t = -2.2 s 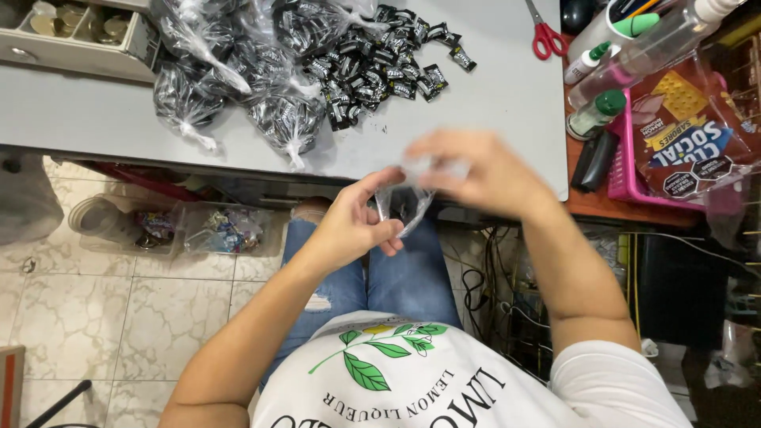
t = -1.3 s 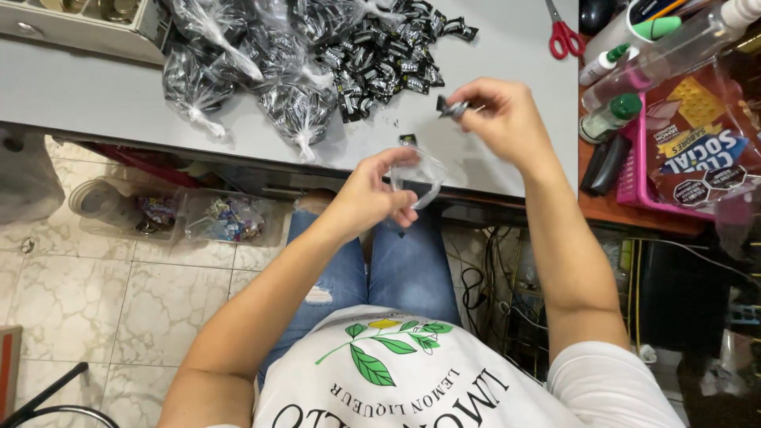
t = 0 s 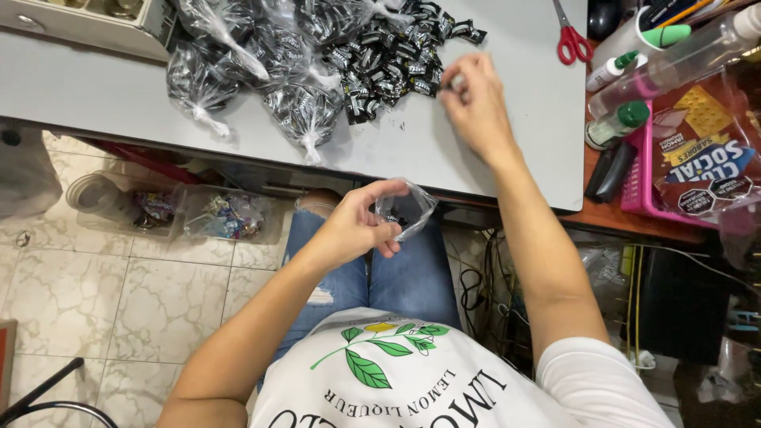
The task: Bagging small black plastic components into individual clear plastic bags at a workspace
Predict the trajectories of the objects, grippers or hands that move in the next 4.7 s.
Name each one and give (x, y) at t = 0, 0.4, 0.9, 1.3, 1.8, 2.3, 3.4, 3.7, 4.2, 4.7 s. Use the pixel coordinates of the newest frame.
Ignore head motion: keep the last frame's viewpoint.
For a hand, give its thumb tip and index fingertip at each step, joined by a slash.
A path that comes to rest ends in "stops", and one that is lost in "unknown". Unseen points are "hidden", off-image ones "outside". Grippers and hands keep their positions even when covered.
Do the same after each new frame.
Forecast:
small clear plastic bag: (405, 212) (402, 211) (384, 223) (368, 268) (311, 234) (308, 228) (361, 251) (352, 232) (380, 283) outside
bunch of small black packets: (453, 83) (472, 89) (381, 226) hidden hidden hidden hidden hidden hidden hidden
left hand: (399, 228)/(407, 187) (396, 228)/(403, 186) (376, 229)/(393, 201) (345, 232)/(364, 275) (314, 228)/(322, 239) (335, 250)/(323, 247) (356, 256)/(360, 250) (361, 246)/(349, 243) (395, 264)/(390, 264) outside
right hand: (445, 93)/(445, 88) (465, 102)/(471, 88) (394, 239)/(393, 231) (370, 262)/(376, 260) (377, 256)/(374, 259) (361, 275)/(359, 276) (365, 253)/(366, 242) (363, 253)/(365, 250) (410, 248)/(408, 240) (435, 36)/(436, 35)

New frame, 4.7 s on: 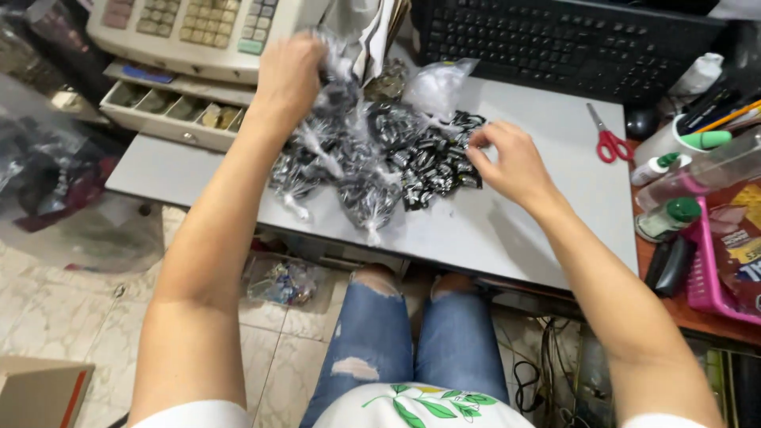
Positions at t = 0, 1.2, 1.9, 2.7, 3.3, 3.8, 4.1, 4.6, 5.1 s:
small clear plastic bag: (333, 65) (329, 50) stops
small clear plastic bag: hidden hidden (489, 303) (488, 347) (490, 324) (468, 323) (484, 333) (428, 303) (429, 314)
bundle of empty clear bags: (435, 88) (444, 84) (426, 103) stops
bunch of small black packets: (506, 140) (506, 140) (506, 140) (506, 140) (506, 140) (509, 162) (527, 189) (430, 300) hidden
left hand: (300, 63)/(314, 67) (452, 134)/(432, 125) (487, 266)/(492, 203) (456, 289)/(444, 263) (435, 291)/(431, 298) (406, 294)/(433, 282) (424, 289)/(450, 283) (428, 306)/(448, 279) (406, 313)/(434, 288)
right hand: (471, 151)/(472, 149) (447, 116)/(453, 113) (486, 244)/(489, 236) (513, 277)/(522, 271) (495, 257)/(496, 247) (519, 155)/(506, 154) (528, 191)/(530, 182) (450, 312)/(429, 293) (460, 124)/(444, 112)

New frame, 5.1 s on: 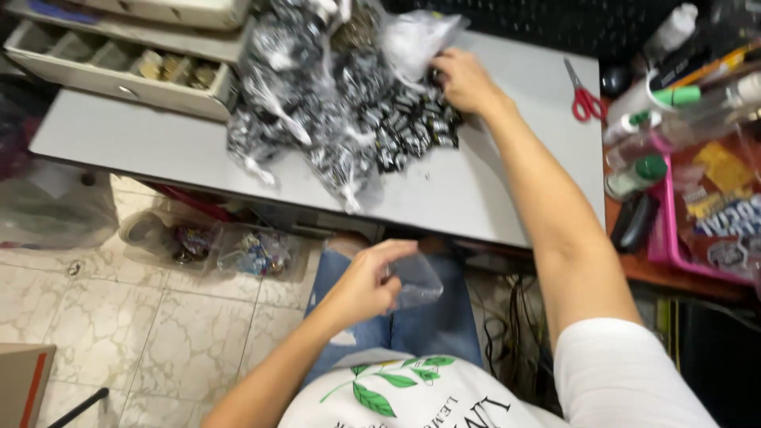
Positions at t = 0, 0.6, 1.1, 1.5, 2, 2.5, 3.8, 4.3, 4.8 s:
small clear plastic bag: (414, 281) (429, 283) (447, 255) (432, 260) (436, 255) (434, 258) (444, 237) (441, 232) (445, 242)
bunch of small black packets: (438, 76) (490, 94) (464, 200) (433, 253) hidden hidden hidden hidden hidden
bunch of small black packets: hidden hidden (509, 130) (509, 130) (509, 122) (562, 88) hidden hidden hidden
small black packet: hidden hidden hidden hidden hidden (546, 133) (546, 133) (490, 167) hidden
left hand: (390, 281)/(418, 254) (402, 281)/(431, 259) (434, 251)/(443, 210) (429, 266)/(444, 225) (414, 276)/(433, 230) (419, 267)/(435, 228) (431, 243)/(434, 198) (423, 250)/(428, 210) (432, 258)/(434, 215)
right hand: (442, 79)/(425, 65) (489, 98)/(476, 85) (471, 209)/(454, 182) (441, 272)/(430, 250) (510, 126)/(495, 118) (559, 96)/(569, 74) (492, 168)/(484, 143) (492, 173)/(489, 167) (463, 219)/(451, 212)

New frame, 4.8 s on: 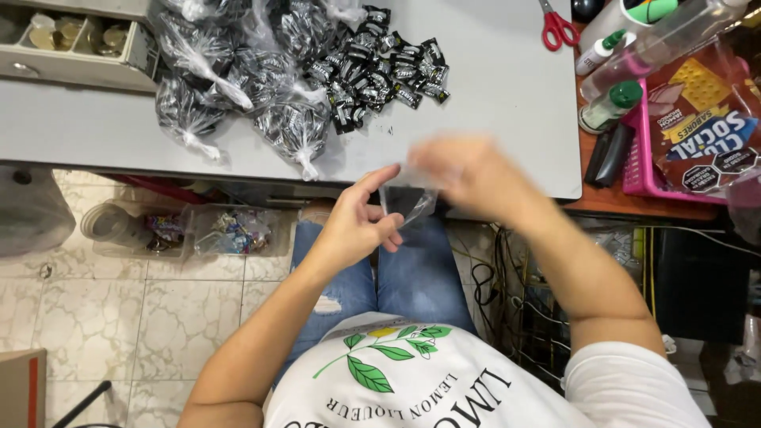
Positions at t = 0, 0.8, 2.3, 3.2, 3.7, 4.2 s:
small clear plastic bag: (409, 200) (412, 198) (402, 193) (386, 196) (396, 189) (386, 199)
bunch of small black packets: (433, 69) (480, 81) hidden hidden hidden hidden
bunch of small black packets: hidden (409, 88) (437, 92) hidden hidden hidden
left hand: (396, 218)/(396, 172) (402, 214)/(403, 167) (392, 206)/(394, 159) (393, 210)/(394, 159) (387, 215)/(384, 165) (377, 217)/(380, 168)
right hand: (425, 173)/(411, 167) (483, 92)/(486, 81) (445, 91)/(435, 88) (400, 204)/(387, 183) (409, 145)/(408, 133) (407, 53)/(392, 47)

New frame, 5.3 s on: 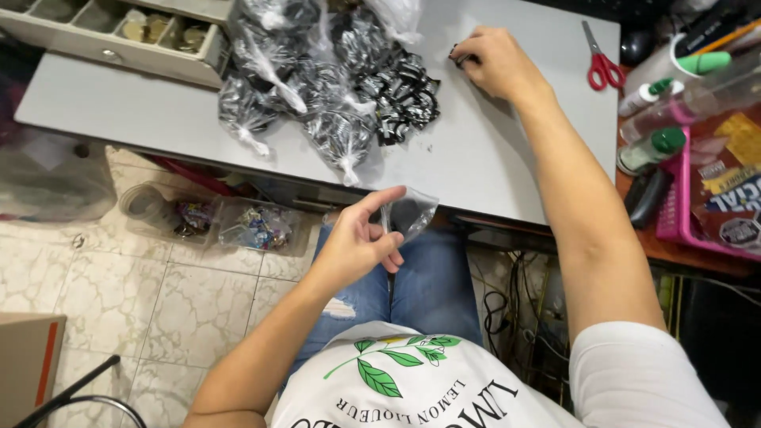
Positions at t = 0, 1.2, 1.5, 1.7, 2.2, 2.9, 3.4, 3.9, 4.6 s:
small clear plastic bag: (407, 218) (354, 289) (339, 260) (350, 257) (384, 287) (383, 268) (384, 255) (406, 306) hidden
bundle of empty clear bags: (395, 14) (395, 14) (395, 14) (395, 14) (395, 14) (395, 14) (395, 14) (395, 14) outside
left hand: (399, 237)/(405, 191) (364, 255)/(380, 248) (344, 248)/(347, 263) (367, 267)/(377, 277) (373, 273)/(371, 284) (380, 273)/(376, 268) (383, 264)/(375, 260) (406, 289)/(395, 296) (380, 49)/(353, 28)
right hand: (469, 61)/(451, 54) (348, 309)/(362, 311) (419, 286)/(415, 293) (428, 262)/(418, 257) (390, 272)/(389, 270) (384, 282)/(391, 260) (379, 274)/(384, 265) (418, 274)/(412, 283) (393, 28)/outside

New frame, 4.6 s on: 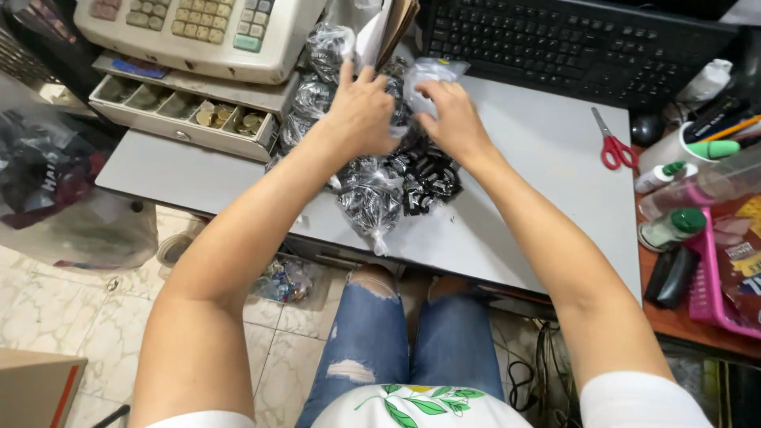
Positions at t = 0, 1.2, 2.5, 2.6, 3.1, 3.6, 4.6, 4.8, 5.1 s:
small clear plastic bag: hidden (513, 226) (446, 354) (457, 337) (418, 350) (430, 345) (451, 327) (441, 331) (435, 324)
bundle of empty clear bags: (430, 83) (433, 109) stops
bunch of small black packets: hidden hidden hidden hidden (422, 130) (486, 177) hidden hidden hidden
bunch of small black packets: hidden hidden hidden hidden hidden hidden (465, 192) (465, 192) (484, 186)
left hand: (403, 135)/(381, 117) (490, 163)/(497, 98) (455, 331)/(431, 335) (431, 319)/(410, 325) (381, 330)/(411, 341) (395, 325)/(433, 325) (437, 330)/(446, 288) (432, 330)/(443, 294) (427, 323)/(437, 290)
right hand: (416, 118)/(415, 91) (506, 199)/(521, 193) (461, 333)/(472, 323) (475, 313)/(487, 302) (416, 132)/(409, 112) (477, 187)/(466, 165) (469, 256)/(469, 248) (450, 210)/(452, 158) (498, 178)/(486, 174)

